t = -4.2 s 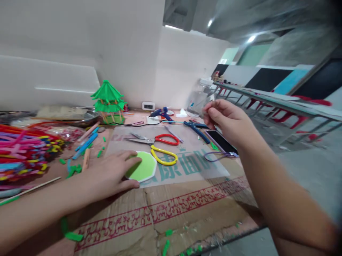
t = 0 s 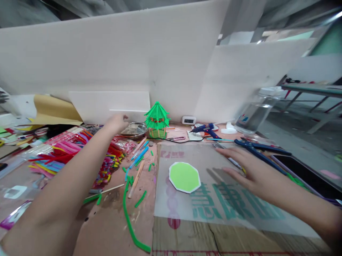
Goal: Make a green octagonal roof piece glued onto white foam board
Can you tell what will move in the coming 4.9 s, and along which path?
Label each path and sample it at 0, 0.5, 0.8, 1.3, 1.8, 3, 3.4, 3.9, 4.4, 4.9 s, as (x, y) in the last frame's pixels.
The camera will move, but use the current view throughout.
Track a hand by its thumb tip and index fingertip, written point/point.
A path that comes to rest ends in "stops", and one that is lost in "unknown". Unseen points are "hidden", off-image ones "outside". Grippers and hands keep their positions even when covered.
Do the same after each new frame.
green paper octagon on white foam board: (184, 177) (186, 177) (188, 174) (192, 155) (188, 156) (165, 140) (163, 138) (163, 138) (169, 144) (167, 142)
scissors with red and yellow handles: (239, 164) (247, 167) (240, 163) (243, 151) (257, 168) (224, 168) stops
left hand: (133, 123)/(131, 120) (186, 187)/(185, 161) (189, 170)/(185, 164) (188, 159)/(186, 148) (185, 149)/(183, 146) (160, 129)/(162, 119) (159, 127)/(161, 117) (160, 126)/(163, 119) (164, 133)/(166, 129) (164, 132)/(166, 127)
right hand: (222, 166)/(215, 150) (250, 169)/(249, 165) (250, 169)/(242, 154) (230, 158)/(224, 148) (237, 174)/(226, 155) (217, 177)/(205, 165) (217, 179)/(206, 167) (213, 179)/(205, 167) (232, 188)/(203, 166) (227, 185)/(204, 167)

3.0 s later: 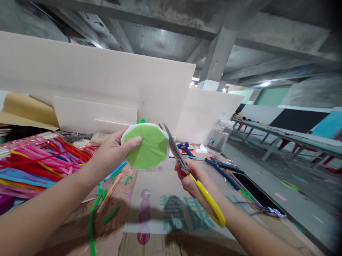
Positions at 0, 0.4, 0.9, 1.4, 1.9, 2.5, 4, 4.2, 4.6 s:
left hand: (143, 138)/(146, 131) (142, 136)/(145, 129) (143, 135)/(147, 131) (146, 142)/(148, 140) (146, 140)/(148, 138) (145, 141)/(148, 137) (145, 143)/(147, 141) (145, 143)/(147, 140) (144, 142)/(147, 137)
right hand: (181, 178)/(176, 173) (181, 178)/(177, 175) (178, 179)/(176, 174) (189, 183)/(174, 173) (186, 182)/(175, 174) (183, 181)/(176, 175) (185, 184)/(174, 174) (183, 183)/(175, 174) (187, 181)/(175, 172)

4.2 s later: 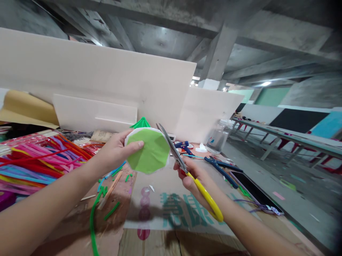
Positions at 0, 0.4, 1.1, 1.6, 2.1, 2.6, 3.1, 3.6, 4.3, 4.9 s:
green paper octagon on white foam board: (148, 150) (146, 148) (144, 145) (144, 145) (149, 151) (149, 151) (148, 150) (147, 142) (148, 142) (146, 137)
left hand: (145, 141)/(147, 139) (144, 140)/(147, 135) (142, 136)/(145, 132) (143, 136)/(146, 131) (146, 141)/(148, 139) (146, 141)/(149, 137) (146, 141)/(147, 138) (144, 138)/(143, 132) (146, 139)/(144, 134) (142, 133)/(141, 129)
right hand: (183, 180)/(175, 172) (186, 178)/(175, 169) (183, 181)/(175, 173) (184, 181)/(175, 173) (188, 183)/(175, 172) (185, 181)/(175, 172) (185, 182)/(175, 173) (189, 178)/(175, 168) (183, 180)/(176, 170) (188, 176)/(177, 167)

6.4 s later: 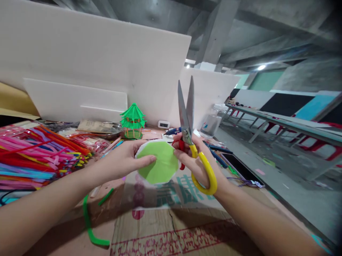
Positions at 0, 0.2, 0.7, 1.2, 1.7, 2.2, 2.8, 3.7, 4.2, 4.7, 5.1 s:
green paper octagon on white foam board: (158, 161) (159, 165) (136, 127) (135, 128) (137, 130) (137, 129) (136, 129) (134, 135) (131, 129) (130, 126) (131, 126)
scissors with red and yellow handles: (192, 145) (195, 143) (182, 153) (180, 154) (180, 154) (178, 154) (181, 152) (176, 156) (172, 159) (169, 160) (169, 160)
small white foam offcut: (144, 172) (144, 172) (144, 172) (144, 172) (144, 172) (144, 172) (144, 172) (144, 172) (144, 172) (137, 176) hidden
left hand: (158, 158)/(161, 154) (158, 161)/(163, 153) (132, 120)/(132, 115) (132, 121)/(130, 118) (134, 123)/(133, 117) (134, 123)/(134, 117) (133, 123)/(133, 118) (135, 128)/(135, 121) (129, 122)/(132, 116) (127, 121)/(131, 113) (127, 120)/(131, 112)
right hand: (174, 150)/(176, 142) (176, 147)/(178, 139) (175, 159)/(168, 153) (174, 161)/(166, 154) (171, 159)/(167, 154) (168, 160)/(167, 155) (177, 161)/(167, 151) (166, 163)/(165, 157) (173, 163)/(167, 155) (143, 177)/(143, 174) (182, 205)/(177, 223)

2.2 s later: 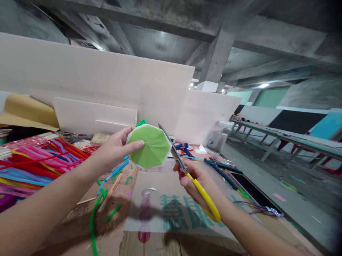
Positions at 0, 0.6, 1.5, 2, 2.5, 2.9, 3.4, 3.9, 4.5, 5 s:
green paper octagon on white foam board: (149, 146) (148, 147) (146, 151) (143, 146) (143, 143) (144, 143) (144, 147) (147, 153) (150, 150) (151, 144)
scissors with red and yellow handles: (186, 173) (189, 171) (184, 174) (178, 176) (175, 178) (175, 178) (175, 178) (175, 178) (176, 194) (183, 164)
translucent plastic sheet with green Chinese characters: (180, 201) (180, 201) (180, 201) (180, 201) (180, 201) (180, 201) (190, 198) (190, 198) (184, 212) (184, 212)
small white foam offcut: (152, 189) (152, 189) (152, 189) (152, 189) (147, 193) outside hidden hidden hidden hidden
left hand: (148, 141)/(146, 135) (146, 141)/(145, 136) (147, 145)/(147, 139) (142, 140)/(144, 133) (141, 139)/(144, 132) (141, 139)/(144, 131) (144, 142)/(145, 135) (148, 148)/(148, 143) (149, 144)/(149, 142) (149, 143)/(147, 142)
right hand: (177, 178)/(175, 173) (186, 180)/(175, 169) (175, 181)/(173, 174) (179, 181)/(173, 171) (149, 194)/(149, 191) (193, 227)/(186, 248) (152, 235)/(154, 212) (160, 227)/(156, 228) (196, 207)/(175, 190) (175, 167)/(172, 163)

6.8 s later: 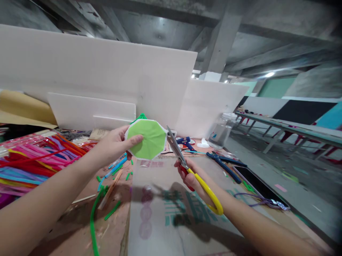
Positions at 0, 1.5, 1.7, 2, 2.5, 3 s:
green paper octagon on white foam board: (146, 139) (158, 162) (155, 152) (151, 148) stops
left hand: (147, 136)/(145, 136) (159, 160)/(159, 160) (156, 150)/(155, 147) (153, 146)/(152, 143) (153, 148)/(151, 146) (153, 148)/(151, 146)
right hand: (187, 176)/(175, 168) (185, 169)/(177, 168) (186, 166)/(178, 165) (188, 168)/(179, 166) (186, 171)/(180, 169) (184, 171)/(180, 169)

